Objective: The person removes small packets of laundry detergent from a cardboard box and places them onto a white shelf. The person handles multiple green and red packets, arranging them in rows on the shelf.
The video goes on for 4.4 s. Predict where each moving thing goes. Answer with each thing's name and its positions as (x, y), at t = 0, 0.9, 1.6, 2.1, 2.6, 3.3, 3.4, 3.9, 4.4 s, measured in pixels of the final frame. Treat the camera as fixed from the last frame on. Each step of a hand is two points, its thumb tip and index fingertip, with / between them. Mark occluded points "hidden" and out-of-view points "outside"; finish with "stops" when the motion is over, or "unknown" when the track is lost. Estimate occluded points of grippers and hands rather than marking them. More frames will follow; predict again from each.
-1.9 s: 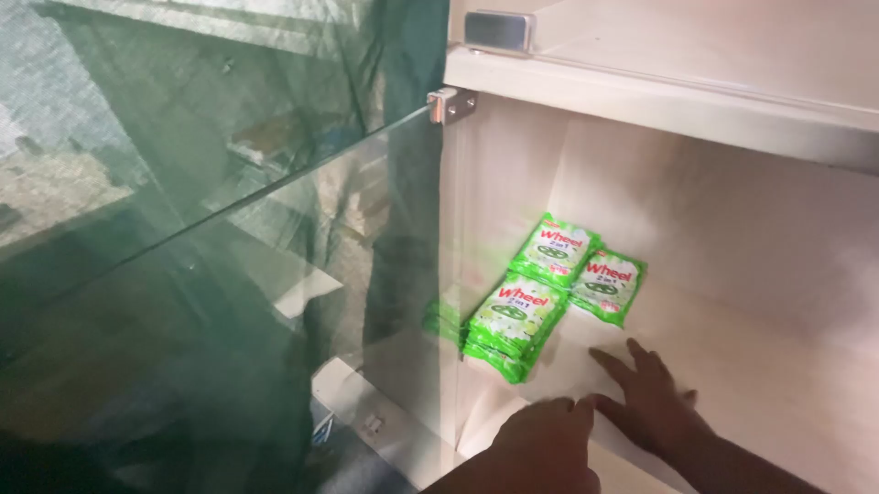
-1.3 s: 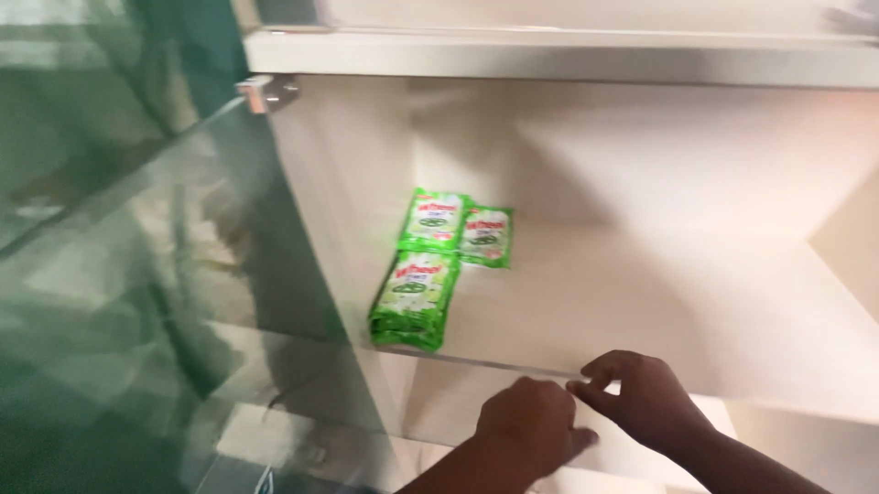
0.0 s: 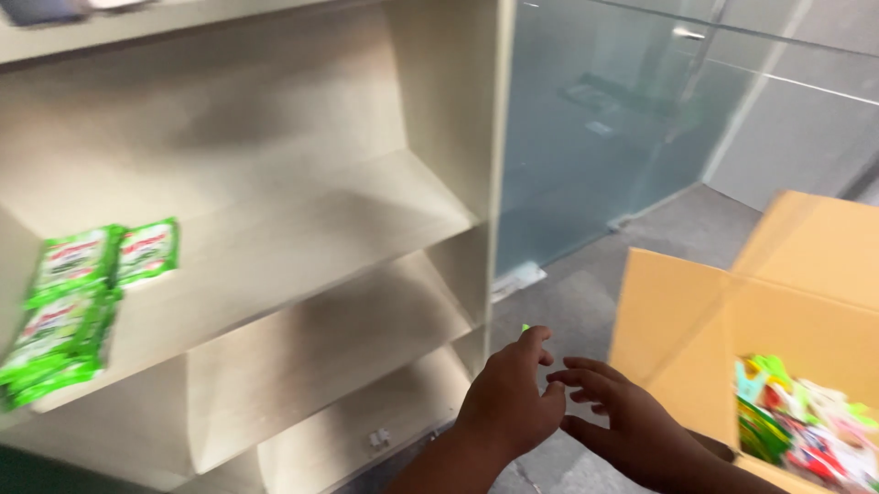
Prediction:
left hand: (556, 385)/(546, 332) (815, 450)/(820, 405) outside outside outside outside outside outside outside
right hand: (559, 423)/(550, 376) (793, 486)/(790, 438) outside outside outside outside outside outside outside

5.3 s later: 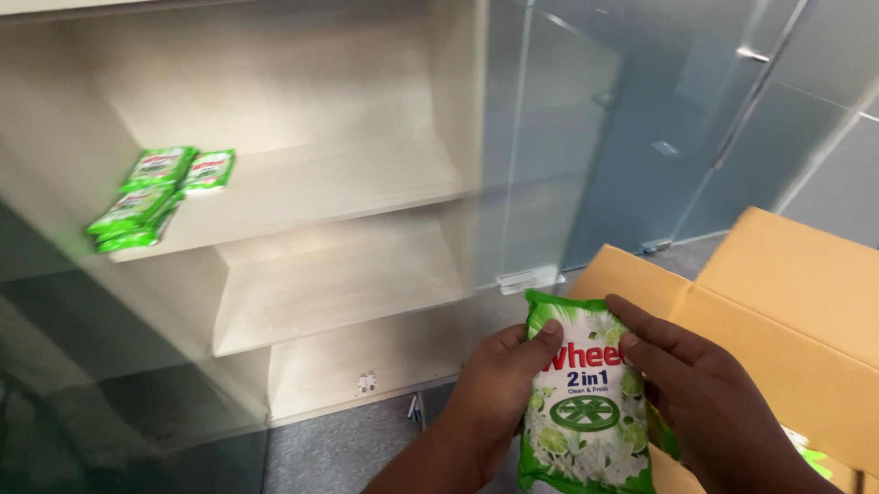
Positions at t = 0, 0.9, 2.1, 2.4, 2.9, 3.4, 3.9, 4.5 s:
green Wheel detergent packet: (586, 395) (343, 325) (249, 233) (226, 228) (196, 221) (185, 207) stops
left hand: (553, 326)/(577, 349) (226, 322)/(255, 304) (139, 204)/(157, 194) (110, 193)/(132, 185) (93, 199)/(108, 194) (97, 174)/(105, 185) (113, 174)/(131, 187) (120, 179)/(130, 188)
right hand: (633, 347)/(615, 321) (280, 343)/(314, 263) (205, 202)/(224, 180) (177, 197)/(200, 174) (114, 184)/(140, 171) (123, 176)/(146, 168) (136, 194)/(141, 174) (145, 201)/(147, 179)

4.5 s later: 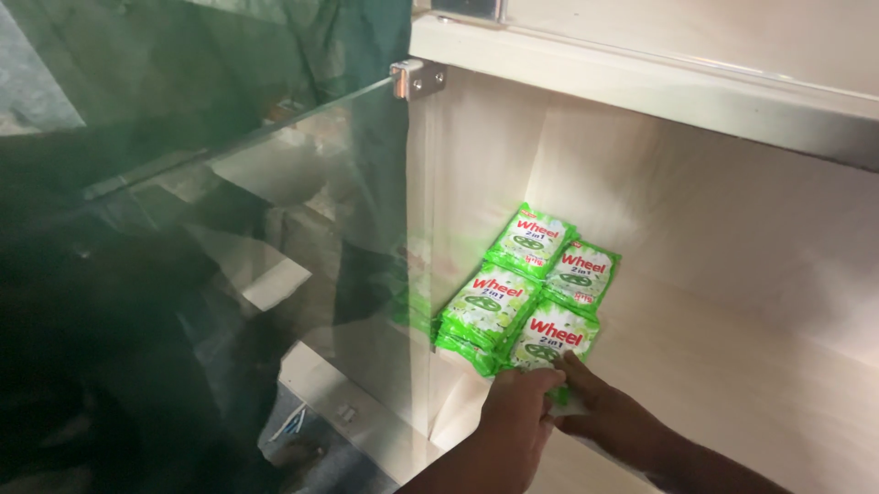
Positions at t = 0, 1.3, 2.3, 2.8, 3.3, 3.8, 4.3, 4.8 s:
green Wheel detergent packet: (551, 349) (571, 349) stops
left hand: (553, 375)/(543, 375) outside unknown
right hand: (557, 421)/(561, 353) outside unknown

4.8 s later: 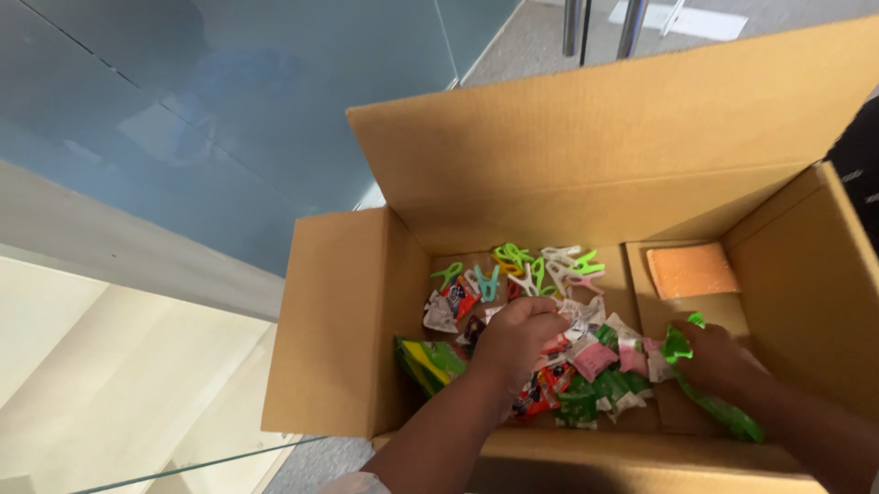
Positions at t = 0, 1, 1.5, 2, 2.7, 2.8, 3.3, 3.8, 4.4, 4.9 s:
green Wheel detergent packet: (685, 346) (711, 342) (521, 371) (334, 484) outside outside outside outside outside outside
left hand: (566, 317)/(562, 307) (625, 342)/(605, 315) (504, 415)/(499, 352) outside outside outside outside outside outside outside
right hand: (681, 362)/(674, 322) (732, 326)/(750, 317) (599, 315)/(593, 299) (301, 415)/(306, 426) outside outside outside outside outside outside

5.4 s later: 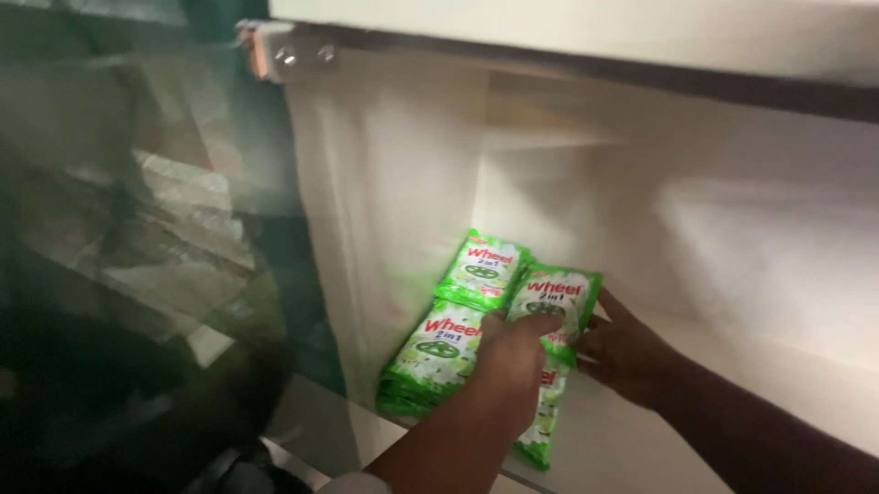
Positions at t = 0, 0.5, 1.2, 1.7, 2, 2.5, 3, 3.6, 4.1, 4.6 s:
green Wheel detergent packet: (552, 310) (547, 309) (550, 288) stops
left hand: (554, 317)/(525, 314) (553, 321)/(564, 326) (551, 377)/(541, 375) (585, 485)/(534, 433) outside/(595, 493) outside unknown
right hand: (576, 343)/(577, 287) (537, 345)/(531, 334) (540, 423)/(542, 397) (614, 491)/(592, 422) outside/(690, 487) outside unknown

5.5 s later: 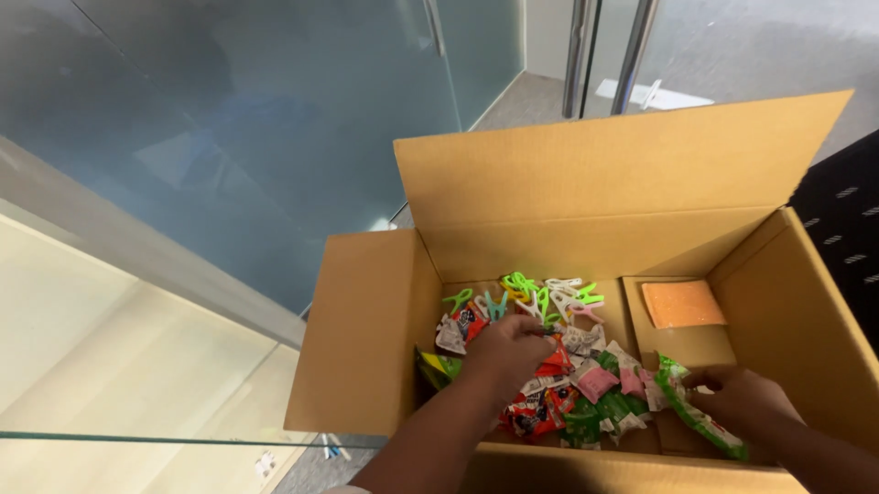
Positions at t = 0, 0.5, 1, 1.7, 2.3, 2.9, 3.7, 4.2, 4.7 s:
green Wheel detergent packet: (696, 406) (679, 380) (669, 384) (509, 329) outside outside outside outside outside
left hand: (552, 343)/(541, 327) (579, 345)/(559, 328) (585, 347)/(550, 325) (452, 302)/(541, 330) outside/(290, 442) outside outside outside outside
right hand: (692, 401)/(691, 389) (657, 421)/(651, 405) (663, 378)/(655, 370) (596, 357)/(553, 336) (360, 420)/(347, 426) outside outside outside outside

